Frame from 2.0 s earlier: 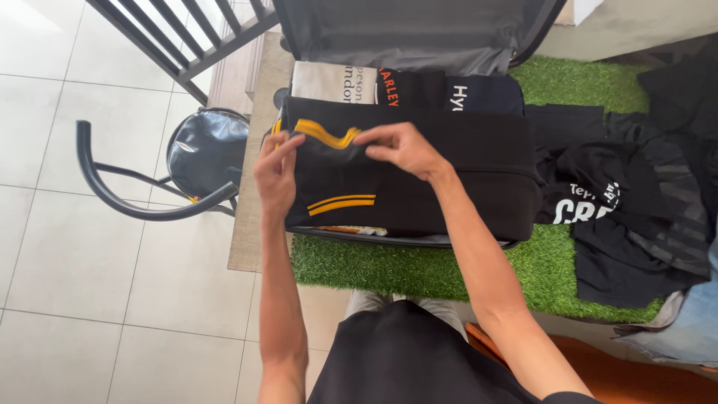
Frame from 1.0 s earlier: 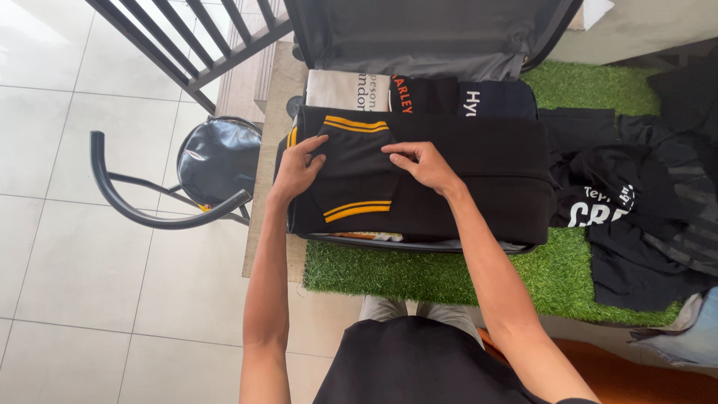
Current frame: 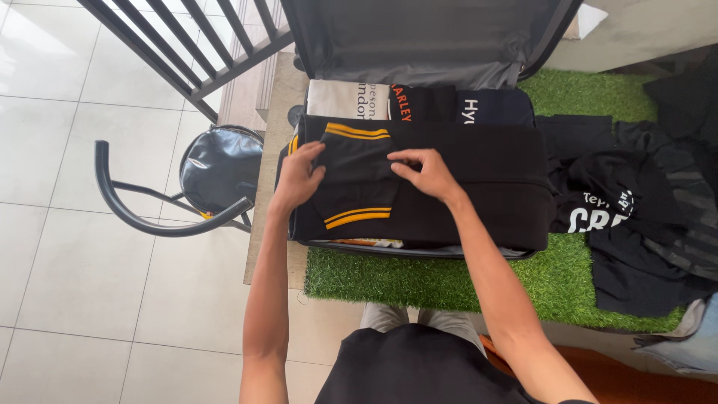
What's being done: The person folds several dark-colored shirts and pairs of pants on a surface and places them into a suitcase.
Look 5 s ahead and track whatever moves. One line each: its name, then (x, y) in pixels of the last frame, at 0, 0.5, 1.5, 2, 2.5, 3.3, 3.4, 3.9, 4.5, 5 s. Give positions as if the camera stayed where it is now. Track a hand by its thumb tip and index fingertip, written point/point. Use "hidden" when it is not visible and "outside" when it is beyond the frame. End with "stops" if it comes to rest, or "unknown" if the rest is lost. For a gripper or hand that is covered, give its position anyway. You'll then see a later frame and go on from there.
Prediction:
left hand: (323, 169)/(323, 143) (359, 158)/(361, 131) (367, 183)/(349, 150) (349, 174)/(331, 161) (345, 147)/(306, 124) (299, 124)/(309, 114) (299, 124)/(308, 113) (297, 123)/(304, 112) (369, 153)/(346, 121) (367, 156)/(329, 131)
right hand: (394, 167)/(389, 155) (392, 138)/(391, 125) (369, 149)/(369, 131) (374, 177)/(399, 130) (357, 170)/(367, 136) (349, 193)/(354, 152) (346, 191)/(350, 156) (311, 186)/(312, 181) (376, 170)/(393, 138) (470, 178)/(475, 159)

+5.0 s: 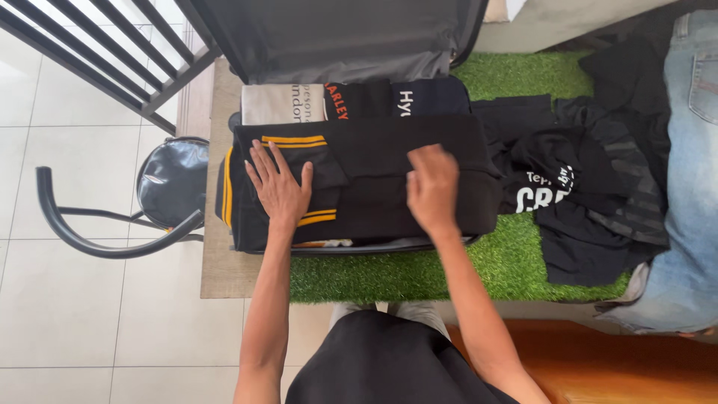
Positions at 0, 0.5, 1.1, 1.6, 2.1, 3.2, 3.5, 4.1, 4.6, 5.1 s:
black polo shirt with yellow stripes: (361, 182) (366, 179) (376, 182) (388, 180) (387, 177) (389, 174) (386, 174) (354, 179) stops
left hand: (309, 164)/(268, 144) (434, 204)/(421, 172) (514, 216)/(522, 186) (526, 222)/(530, 188) (535, 171)/(536, 144) (514, 171)/(491, 140) (517, 158)/(495, 134) (436, 143)/(453, 133) (422, 158)/(408, 132) (417, 169)/(406, 144)
right hand: (408, 176)/(411, 158) (519, 223)/(505, 224) (529, 222)/(519, 214) (526, 215)/(525, 187) (549, 183)/(532, 162) (560, 164)/(529, 140) (567, 156)/(527, 133) (479, 151)/(459, 120) (472, 164)/(480, 155) (461, 163)/(473, 159)

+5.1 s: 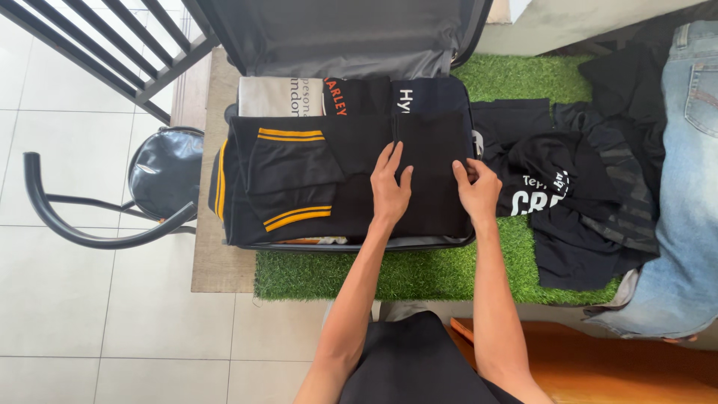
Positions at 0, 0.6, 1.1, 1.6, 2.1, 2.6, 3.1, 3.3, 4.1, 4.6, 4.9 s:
black polo shirt with yellow stripes: (346, 180) (345, 177) (348, 177) (350, 177) (346, 177) (345, 178) (347, 178) (344, 178) (368, 181) (325, 176) (328, 177)
left hand: (410, 167)/(400, 141) (419, 183)/(402, 152) (414, 207)/(383, 177) (407, 212)/(389, 178) (399, 122)/(389, 108) (416, 140)/(401, 118) (418, 154)/(402, 125) (415, 157)/(399, 131) (439, 167)/(424, 139) (380, 149)/(398, 152) (364, 158)/(362, 149)
right hand: (455, 163)/(467, 159) (463, 155)/(471, 151) (453, 200)/(472, 193) (462, 201)/(478, 188) (453, 144)/(467, 153) (447, 116)/(465, 129) (447, 159)/(468, 172) (443, 162)/(462, 164) (469, 166)/(470, 143) (380, 182)/(399, 137) (353, 200)/(366, 160)

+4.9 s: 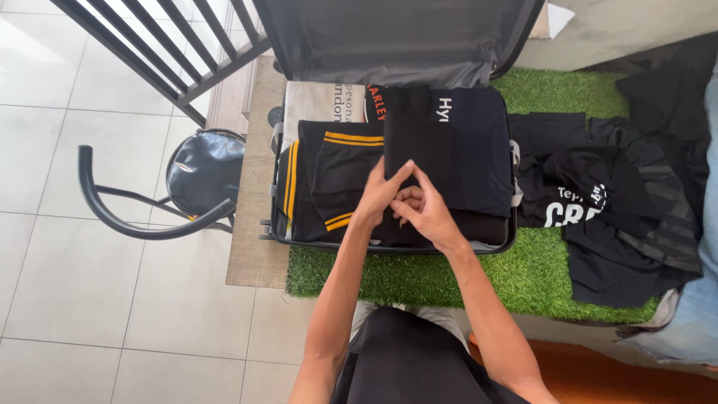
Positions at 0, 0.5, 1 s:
left hand: (406, 163)/(402, 155) (387, 181)/(372, 157) (386, 171)/(365, 158)
right hand: (395, 203)/(408, 165) (446, 178)/(455, 174) (434, 178)/(438, 178)

